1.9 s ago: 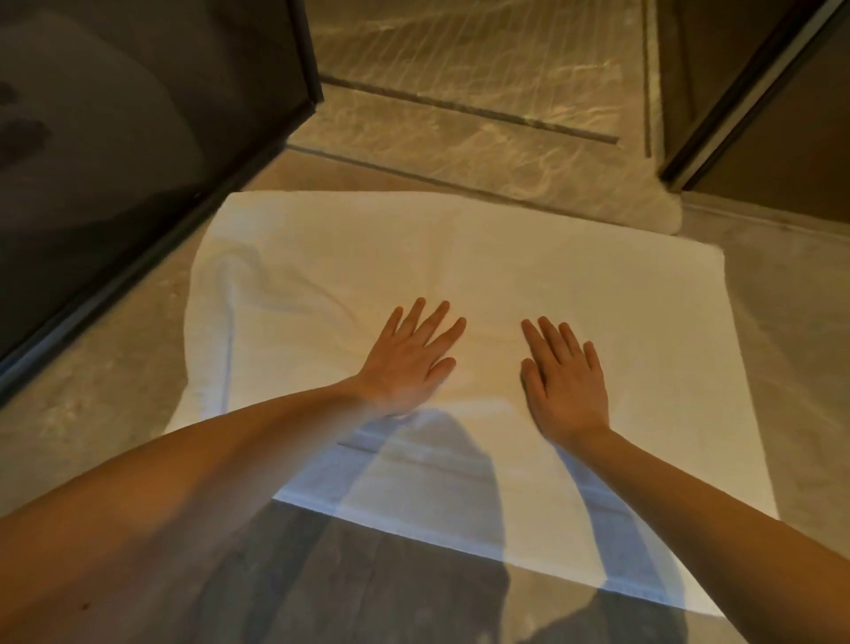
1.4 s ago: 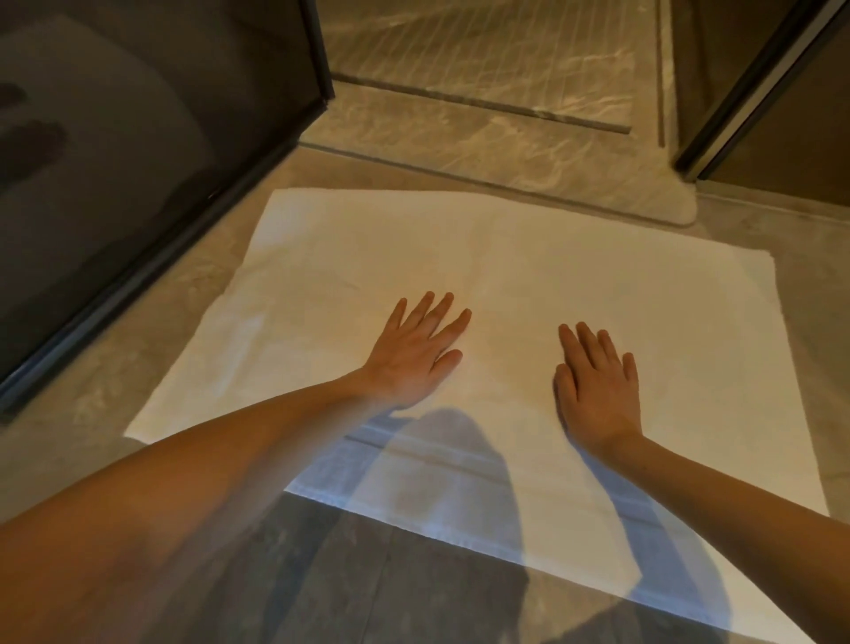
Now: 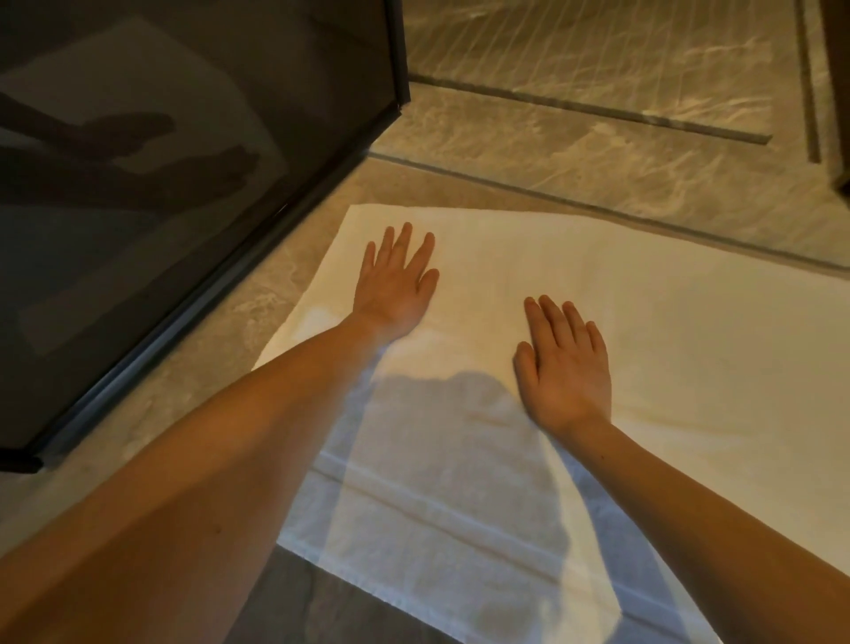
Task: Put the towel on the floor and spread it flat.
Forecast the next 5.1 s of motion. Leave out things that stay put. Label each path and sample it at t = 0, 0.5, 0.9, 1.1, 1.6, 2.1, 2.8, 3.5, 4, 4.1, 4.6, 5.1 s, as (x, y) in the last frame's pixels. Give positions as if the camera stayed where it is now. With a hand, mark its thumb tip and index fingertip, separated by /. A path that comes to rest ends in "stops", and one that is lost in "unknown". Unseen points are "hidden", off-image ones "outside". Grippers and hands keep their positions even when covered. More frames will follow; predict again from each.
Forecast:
white towel: (598, 405) (597, 401) (589, 394) (587, 395) (588, 404) (592, 404) (593, 396) (591, 384) (569, 391) (564, 383) (561, 388) (584, 389)
left hand: (429, 269)/(425, 232) (422, 260)/(425, 227) (394, 207)/(403, 195) (395, 254)/(403, 249) (399, 253)/(388, 243) (373, 260)/(368, 239) (360, 217)/(371, 190) (408, 246)/(402, 211) (440, 231)/(441, 198) (440, 227)/(441, 195) (440, 228)/(443, 197) (440, 238)/(437, 203)
right hand: (527, 344)/(535, 302) (454, 294)/(466, 257) (457, 296)/(467, 254) (476, 290)/(490, 240) (459, 299)/(461, 263) (464, 297)/(463, 262) (483, 293)/(499, 247) (473, 294)/(488, 260) (475, 293)/(492, 260) (471, 264)/(486, 230) (544, 249)/(564, 219) (556, 253)/(575, 221)

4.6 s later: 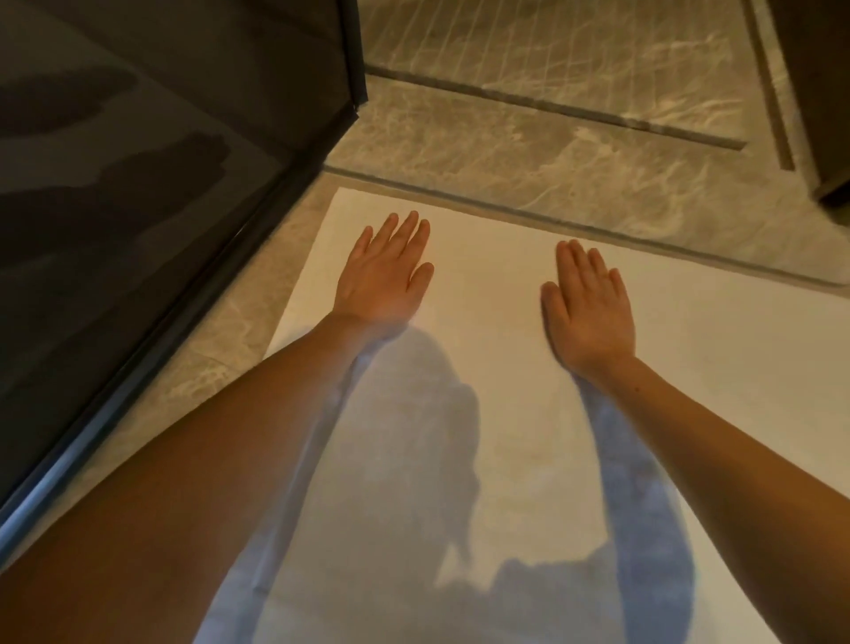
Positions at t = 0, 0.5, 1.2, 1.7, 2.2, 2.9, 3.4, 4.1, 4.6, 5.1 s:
white towel: (584, 445) (609, 444) (612, 447) (624, 456) (613, 463) (607, 491) (614, 486) (596, 499) (606, 476) (612, 494)
left hand: (427, 265)/(424, 223) (431, 281)/(421, 234) (398, 337)/(394, 288) (367, 341)/(364, 292) (490, 447)/(486, 385) (323, 448)/(319, 387) (322, 450)/(314, 388) (268, 543)/(261, 466) (270, 539)/(264, 465) (291, 545)/(276, 465)
right hand: (550, 284)/(564, 246) (562, 288)/(577, 248) (554, 287)/(573, 247) (516, 371)/(533, 323) (521, 373)/(541, 324) (362, 430)/(373, 367) (462, 485)/(479, 421) (357, 532)/(375, 457) (445, 600)/(471, 520) (444, 598)/(468, 522)

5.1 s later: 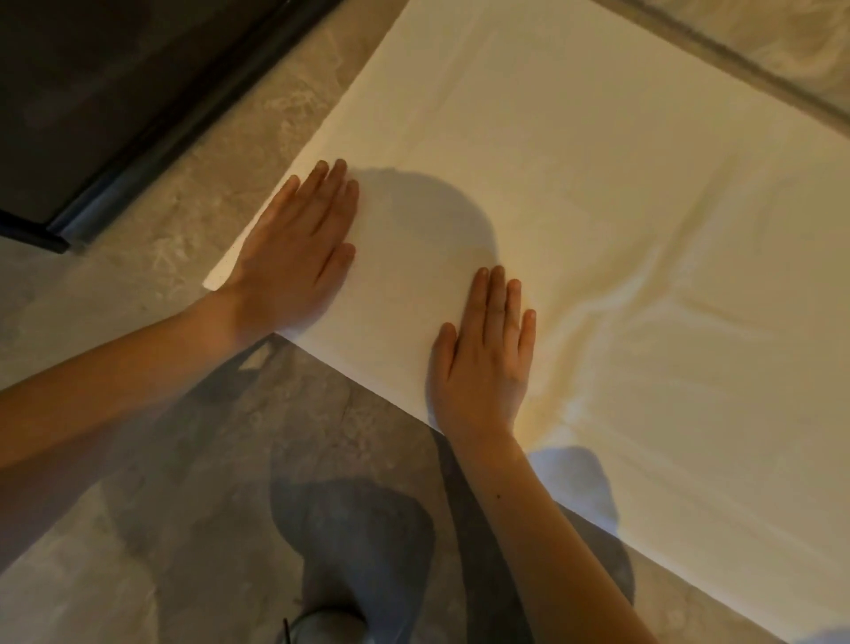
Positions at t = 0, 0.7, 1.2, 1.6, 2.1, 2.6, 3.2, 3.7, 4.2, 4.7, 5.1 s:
white towel: (631, 272) (620, 267) (636, 272) (636, 267) (647, 261) (647, 263) (637, 267) (624, 265) (597, 265) (598, 253) (587, 245)
left hand: (351, 241)/(349, 181) (464, 320)/(486, 265) (550, 275)/(570, 223) (558, 249)/(577, 201) (561, 249)/(583, 197) (591, 232)/(615, 182) (599, 195)/(628, 155) (598, 187)/(624, 148) (700, 160)/(723, 115) stops
right hand: (458, 322)/(494, 277) (603, 386)/(647, 350) (608, 281)/(651, 244) (591, 260)/(629, 224) (739, 342)/(788, 312) (732, 353)/(786, 329) (627, 177)/(664, 133) (781, 264)/(824, 234) (779, 262)/(826, 233) (763, 165)/(789, 127) outside

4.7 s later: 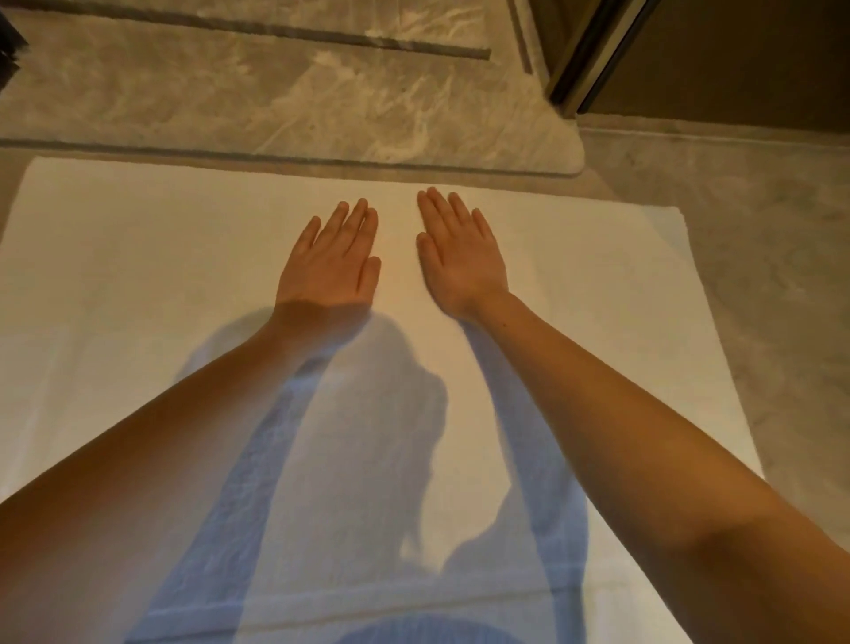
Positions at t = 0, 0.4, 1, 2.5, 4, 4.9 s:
white towel: (352, 372) (341, 367) (341, 367) (381, 381) (399, 379) (377, 390)
left hand: (371, 257)/(367, 212) (368, 256)/(367, 212) (373, 258)/(372, 212) (519, 290)/(518, 239) (455, 446)/(456, 381) (452, 442)/(456, 376)
right hand: (425, 234)/(426, 195) (576, 235)/(579, 203) (589, 236)/(592, 201) (562, 265)/(568, 224) (500, 416)/(511, 361) (687, 438)/(703, 393)

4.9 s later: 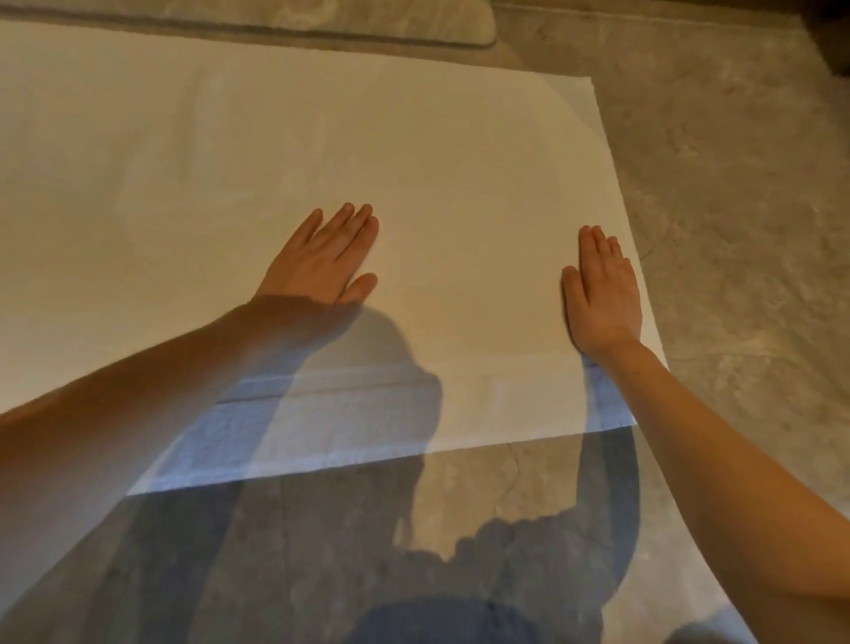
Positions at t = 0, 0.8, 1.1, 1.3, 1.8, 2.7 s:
white towel: (292, 226) (293, 241) (297, 242) (305, 247) (315, 240) outside
left hand: (365, 272)/(368, 218) (357, 369)/(358, 309) (358, 369)/(359, 309) (357, 369)/(358, 310) (388, 367)/(382, 310) (545, 59)/outside
right hand: (575, 266)/(591, 232) (495, 344)/(500, 296) (614, 357)/(621, 315) (614, 356)/(626, 317) (422, 347)/(428, 295) (654, 69)/(602, 15)

